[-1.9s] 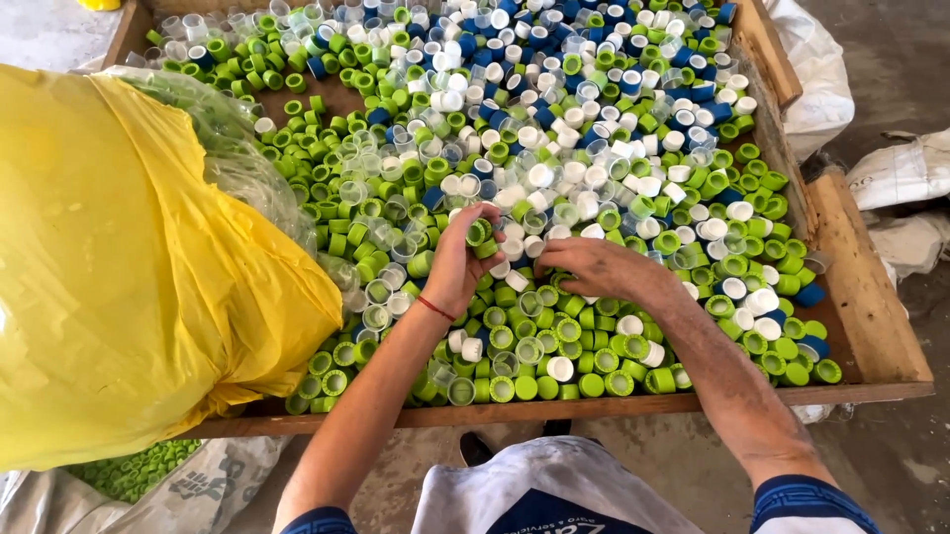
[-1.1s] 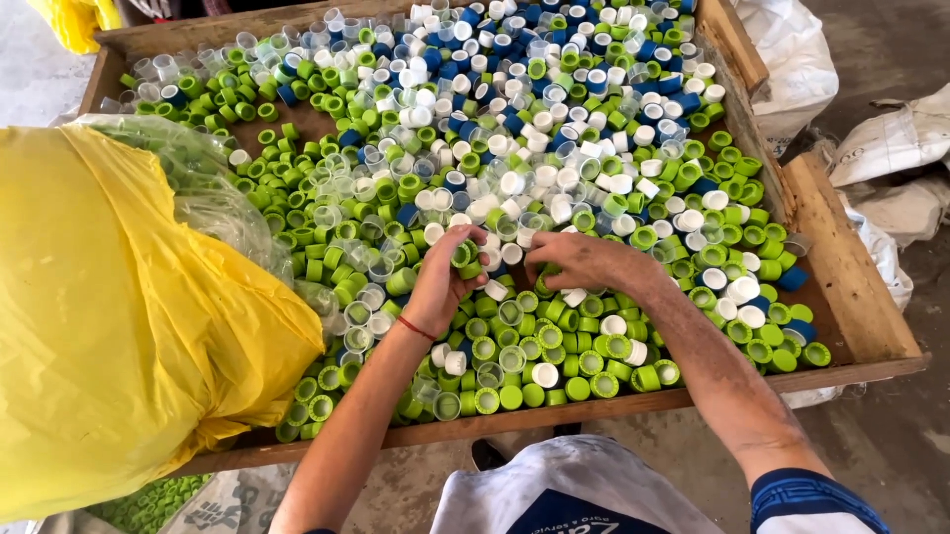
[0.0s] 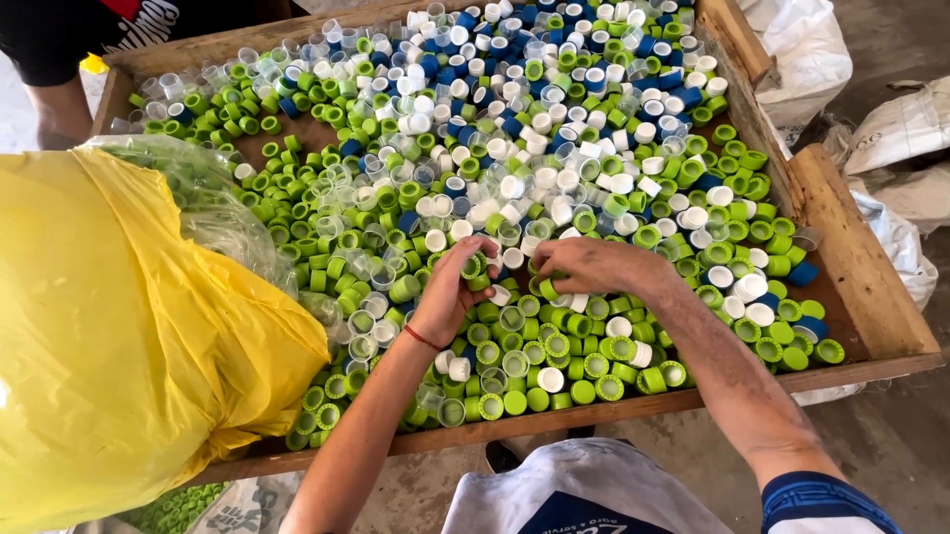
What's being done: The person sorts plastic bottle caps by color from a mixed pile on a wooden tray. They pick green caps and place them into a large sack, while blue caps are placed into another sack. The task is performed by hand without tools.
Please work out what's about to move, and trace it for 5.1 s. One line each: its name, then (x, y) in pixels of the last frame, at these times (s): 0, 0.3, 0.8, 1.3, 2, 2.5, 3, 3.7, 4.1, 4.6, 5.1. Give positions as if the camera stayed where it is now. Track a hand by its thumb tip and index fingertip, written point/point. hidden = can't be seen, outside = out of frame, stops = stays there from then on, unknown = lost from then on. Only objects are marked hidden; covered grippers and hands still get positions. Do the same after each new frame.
handful of green bottle caps: (475, 271) (478, 268) (484, 271) (480, 270) (474, 261) (475, 262) (488, 271) (489, 273) (493, 294) (426, 487) outside
small bunch of green bottle caps: hidden hidden hidden hidden hidden (589, 230) (575, 184) (553, 218) (540, 238) (486, 510) outside
left hand: (478, 239)/(497, 250) (475, 238)/(498, 244) (477, 234)/(502, 236) (468, 229)/(496, 240) (460, 232)/(483, 240) (462, 233)/(485, 241) (479, 240)/(499, 249) (477, 243)/(498, 251) (475, 270)/(496, 270) (395, 454)/(412, 443) outside
right hand: (561, 282)/(542, 281) (547, 276)/(522, 266) (496, 271)/(487, 254) (501, 258)/(486, 255) (582, 256)/(576, 216) (594, 248)/(578, 223) (591, 189)/(576, 155) (556, 277)/(559, 261) (544, 244)/(536, 232) (476, 518)/(450, 495) outside

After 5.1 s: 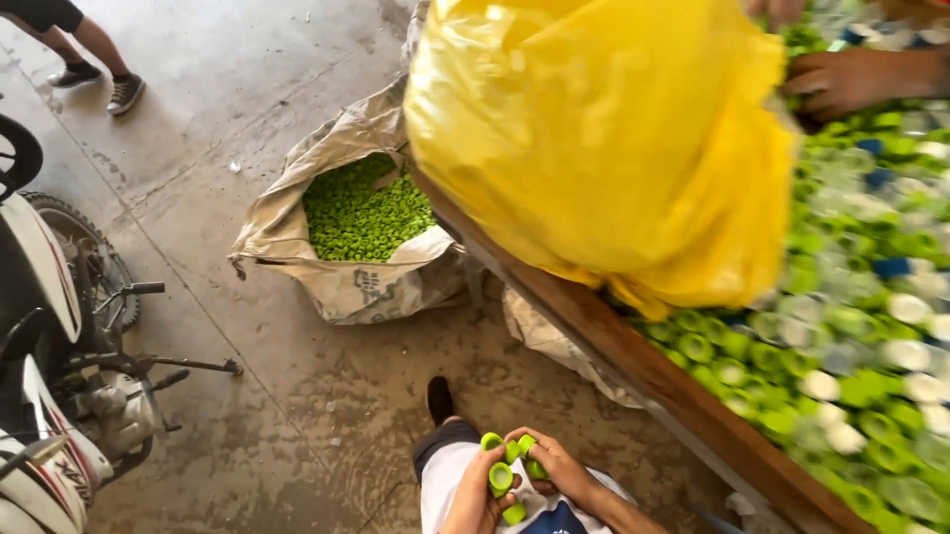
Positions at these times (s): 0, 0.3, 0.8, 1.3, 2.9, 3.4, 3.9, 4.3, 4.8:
handful of green bottle caps: (499, 467) (407, 404) (364, 318) (343, 201) hidden hidden hidden hidden hidden
small bunch of green bottle caps: (531, 457) (436, 384) (377, 316) (333, 247) hidden hidden hidden hidden hidden
left hand: (502, 448)/(507, 447) (417, 385)/(422, 386) (365, 302)/(377, 301) (343, 194)/(345, 197) unknown
right hand: (524, 447)/(508, 445) (432, 373)/(420, 380) (363, 312)/(355, 323) (334, 242)/(323, 254) (400, 223)/(400, 230) (480, 508)/(464, 506) unknown

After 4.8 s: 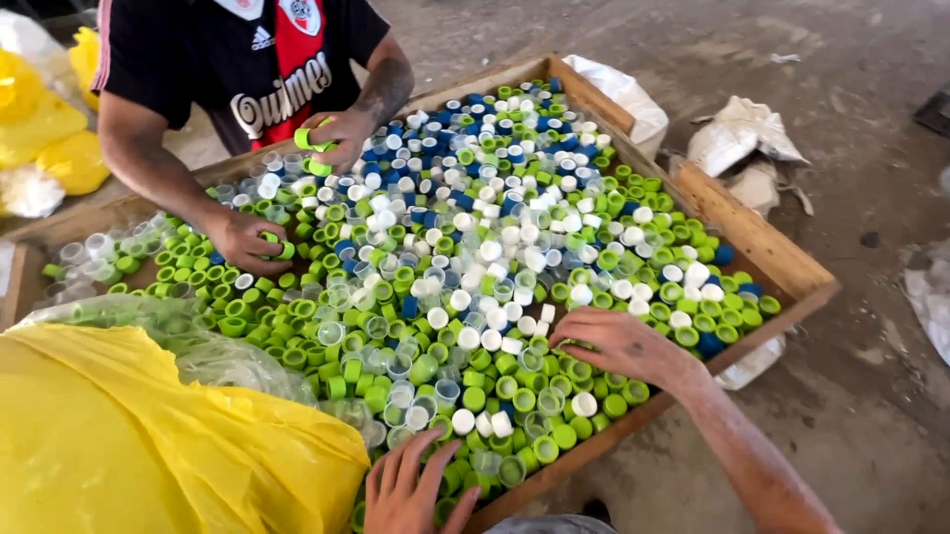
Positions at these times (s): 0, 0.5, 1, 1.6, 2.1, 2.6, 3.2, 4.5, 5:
handful of green bottle caps: hidden hidden hidden hidden hidden hidden hidden (475, 355) (513, 365)
small bunch of green bottle caps: hidden hidden (555, 311) (551, 290) (559, 263) (572, 215) (566, 229) (549, 350) (555, 318)
left hand: (479, 482)/(460, 439) (569, 369)/(559, 353) (546, 369)/(544, 355) (535, 370)/(538, 355) (535, 361)/(539, 345) (531, 373)/(539, 361) (518, 375)/(515, 358) (481, 359)/(468, 342) (524, 370)/(504, 353)
right hand: (566, 356)/(551, 347) (559, 354)/(545, 343) (565, 314)/(547, 309) (563, 294)/(547, 288) (569, 267)/(555, 260) (579, 223)/(575, 212) (575, 241)/(564, 229) (565, 344)/(548, 346) (568, 324)/(553, 317)

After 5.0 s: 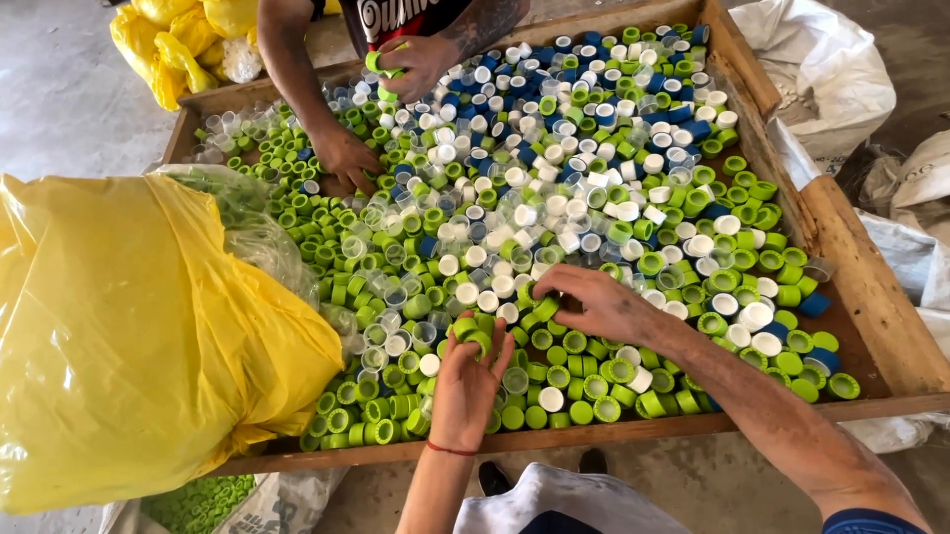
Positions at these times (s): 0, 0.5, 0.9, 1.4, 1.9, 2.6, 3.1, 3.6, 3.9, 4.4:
handful of green bottle caps: (473, 332) (508, 355) (509, 351) (476, 358) (476, 376) (476, 385) (478, 385) (465, 392) (473, 402) (523, 380)
left hand: (480, 342)/(472, 319) (475, 327)/(506, 313) (487, 330)/(506, 319) (456, 334)/(465, 327) (458, 349)/(467, 345) (457, 357)/(467, 351) (459, 359)/(469, 353) (444, 366)/(454, 360) (453, 372)/(468, 365) (511, 344)/(528, 347)
right hand: (554, 314)/(536, 302) (518, 375)/(503, 357) (515, 365)/(519, 356) (556, 325)/(544, 308) (576, 345)/(543, 338) (576, 352)/(557, 329) (581, 351)/(561, 324) (575, 351)/(557, 320) (580, 351)/(557, 322) (576, 356)/(556, 342)

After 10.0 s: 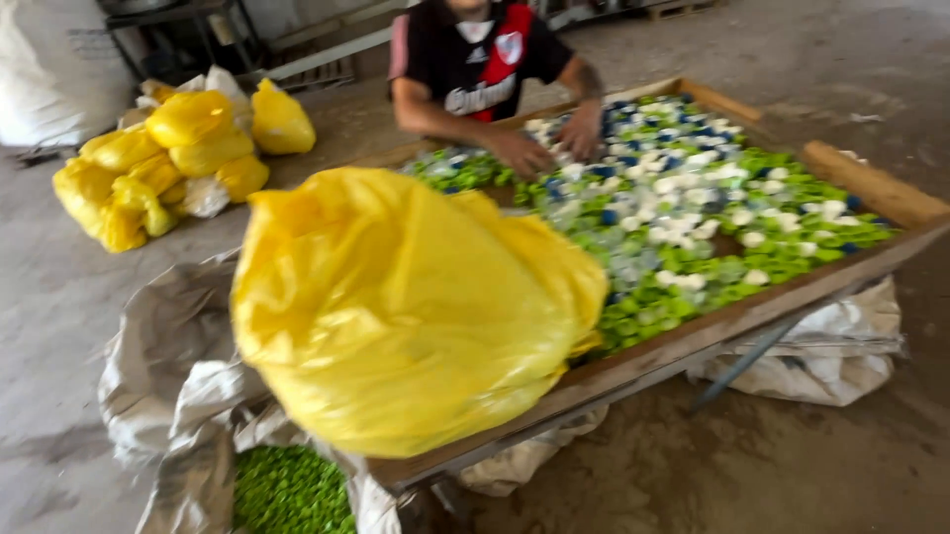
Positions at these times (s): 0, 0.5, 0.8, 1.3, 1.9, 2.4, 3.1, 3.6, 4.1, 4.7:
handful of green bottle caps: hidden hidden hidden hidden hidden (697, 265) (669, 249) (678, 223) (685, 210) (758, 192)
small bunch of green bottle caps: hidden hidden hidden hidden hidden (703, 230) (681, 257) (691, 247) (704, 215) hidden

